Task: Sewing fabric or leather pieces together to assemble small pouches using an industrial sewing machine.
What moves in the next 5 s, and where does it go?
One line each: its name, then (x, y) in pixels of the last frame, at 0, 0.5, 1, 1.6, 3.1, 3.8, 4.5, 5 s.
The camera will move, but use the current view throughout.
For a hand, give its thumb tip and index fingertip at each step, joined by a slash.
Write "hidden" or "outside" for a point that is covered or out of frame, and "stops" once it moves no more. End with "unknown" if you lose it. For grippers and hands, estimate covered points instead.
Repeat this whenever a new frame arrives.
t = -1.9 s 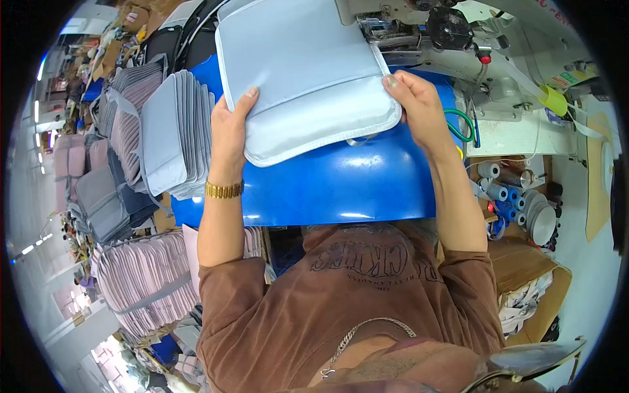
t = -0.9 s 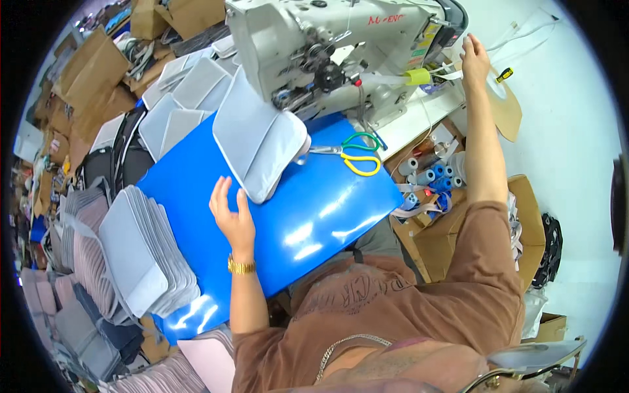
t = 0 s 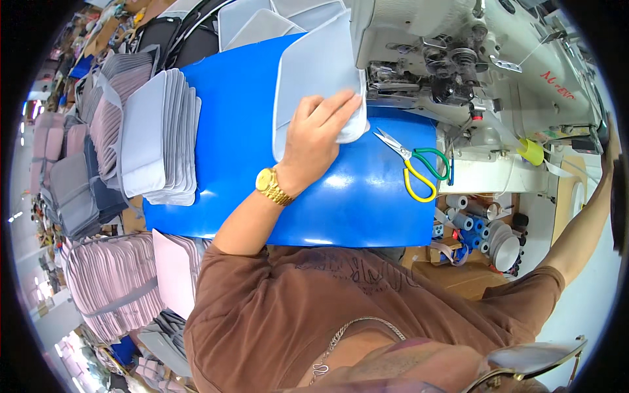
gray fabric pouch panel: (316, 84) (296, 88) (297, 161) (283, 147) (298, 240) (289, 241) (286, 247) (290, 251)
pink zippered pouch body: (175, 273) (175, 273) (175, 273) (186, 260) (269, 298) stops
left hand: (330, 125)/(356, 98) (329, 116)/(351, 97) (348, 217)/(358, 187) (168, 261)/(159, 262) (265, 235)/(262, 216) (265, 246)/(266, 239) (267, 254)/(268, 249) (265, 254)/(268, 241)

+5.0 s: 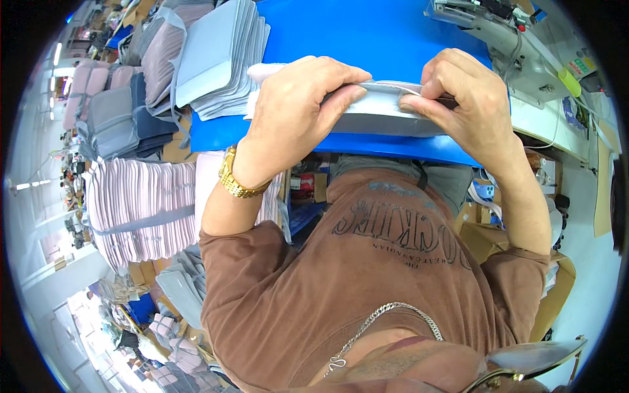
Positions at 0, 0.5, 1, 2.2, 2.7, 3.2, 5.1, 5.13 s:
gray fabric pouch panel: (374, 118) (392, 108) (403, 104) (410, 102) (399, 79) (416, 61) outside outside
pink zippered pouch body: (381, 92) (481, 87) (502, 83) (479, 66) (462, 22) (465, 12) (461, 4) (462, 3)
left hand: (357, 92)/(362, 76) (365, 51)/(367, 45) (382, 50)/(386, 43) (376, 53)/(384, 48) (392, 21)/(392, 16) (416, 4)/(416, 3) (415, 23)/(412, 10) (417, 26)/(414, 9)
right hand: (411, 101)/(438, 96) (432, 80)/(423, 79) (423, 81)/(425, 68) (484, 106)/(474, 86) (423, 53)/(425, 54) (442, 32)/(433, 27) (423, 33)/(433, 42) (421, 33)/(432, 43)

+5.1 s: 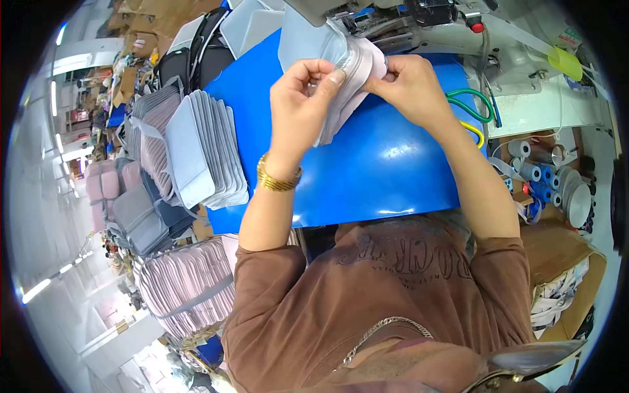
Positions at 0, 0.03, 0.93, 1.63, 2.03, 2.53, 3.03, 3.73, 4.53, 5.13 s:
gray fabric pouch panel: (310, 54) (309, 51) (313, 52) (320, 119) (325, 105) (316, 77) (294, 58) (302, 44) (347, 159) (357, 125)
pink zippered pouch body: (358, 74) (357, 70) (360, 61) (361, 129) (372, 102) (367, 75) (359, 61) (356, 54) (381, 150) (393, 125)
left hand: (343, 82)/(334, 65) (347, 84)/(335, 63) (355, 86)/(364, 69) (364, 53)/(355, 44) (396, 154)/(387, 123) (385, 105)/(373, 87) (355, 61)/(351, 43) (342, 85)/(355, 64) (362, 52)/(357, 44) (407, 222)/(422, 192)
right hand: (360, 84)/(380, 83) (359, 85)/(379, 84) (344, 86)/(338, 106) (357, 70)/(369, 93) (389, 150)/(397, 161) (374, 100)/(379, 125) (358, 58)/(372, 79) (343, 75)/(346, 94) (359, 62)/(371, 82) (370, 76)/(356, 52)

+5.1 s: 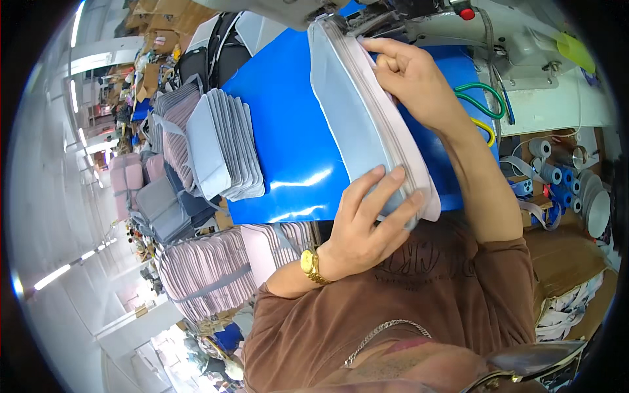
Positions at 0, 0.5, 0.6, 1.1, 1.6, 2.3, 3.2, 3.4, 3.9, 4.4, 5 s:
gray fabric pouch panel: (354, 123) (342, 103) (339, 96) (320, 55) (309, 32) (292, 63) (308, 42) (310, 41) (288, 68) (346, 121) (319, 80)
pink zippered pouch body: (391, 123) (381, 112) (379, 101) (367, 72) (361, 62) (352, 48) (363, 56) (364, 55) (377, 79) (391, 110) (372, 87)
left hand: (407, 221)/(418, 192) (385, 180)/(394, 161) (380, 167)/(389, 147) (364, 95)/(369, 76) (357, 62)/(351, 49) (327, 86)/(347, 45) (345, 84)/(350, 58) (349, 76)/(357, 54) (353, 55)/(353, 38) (359, 64)/(357, 47) (373, 112)/(368, 84)
right hand: (367, 73)/(355, 50) (383, 105)/(377, 78) (376, 93)/(368, 69) (364, 66)/(357, 62) (368, 57)/(367, 58) (359, 67)/(345, 78) (339, 74)/(336, 96) (342, 75)/(336, 96) (348, 68)/(344, 94) (371, 67)/(387, 72) (381, 119)/(391, 137)

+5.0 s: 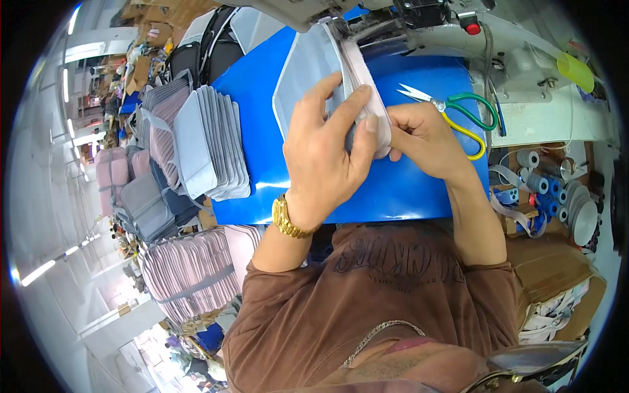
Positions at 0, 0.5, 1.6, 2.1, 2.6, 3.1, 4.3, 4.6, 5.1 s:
gray fabric pouch panel: (314, 84) (293, 55) (313, 48) (300, 61) (286, 84) (352, 144) (355, 124) (355, 124) (348, 114)
pink zippered pouch body: (369, 93) (359, 75) (358, 67) (362, 63) (375, 99) (387, 139) (386, 123) (388, 124) (388, 112)
left hand: (368, 119)/(365, 90) (353, 63)/(349, 48) (327, 89)/(340, 59) (351, 85)/(359, 65) (356, 54)/(354, 43) (348, 49)/(324, 28) (311, 45)/(306, 37) (360, 94)/(348, 110) (347, 63)/(344, 81)
right hand: (375, 126)/(383, 145) (357, 66)/(358, 85) (348, 87)/(336, 110) (346, 82)/(337, 110) (346, 70)/(340, 92) (363, 61)/(386, 78) (467, 30)/(460, 43) (381, 108)/(377, 79) (367, 75)/(359, 53)

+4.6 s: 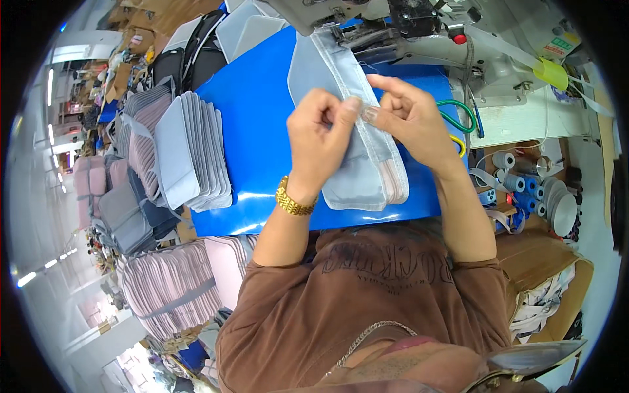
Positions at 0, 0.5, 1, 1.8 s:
gray fabric pouch panel: (344, 128) (337, 119) (318, 76) (306, 62)
pink zippered pouch body: (375, 128) (375, 116) (363, 79) (347, 43)
left hand: (350, 99)/(338, 114) (338, 69)/(334, 87) (340, 46)/(331, 67) (350, 48)/(342, 68)
right hand: (370, 112)/(365, 85) (357, 81)/(349, 61) (473, 86)/(462, 64) unknown

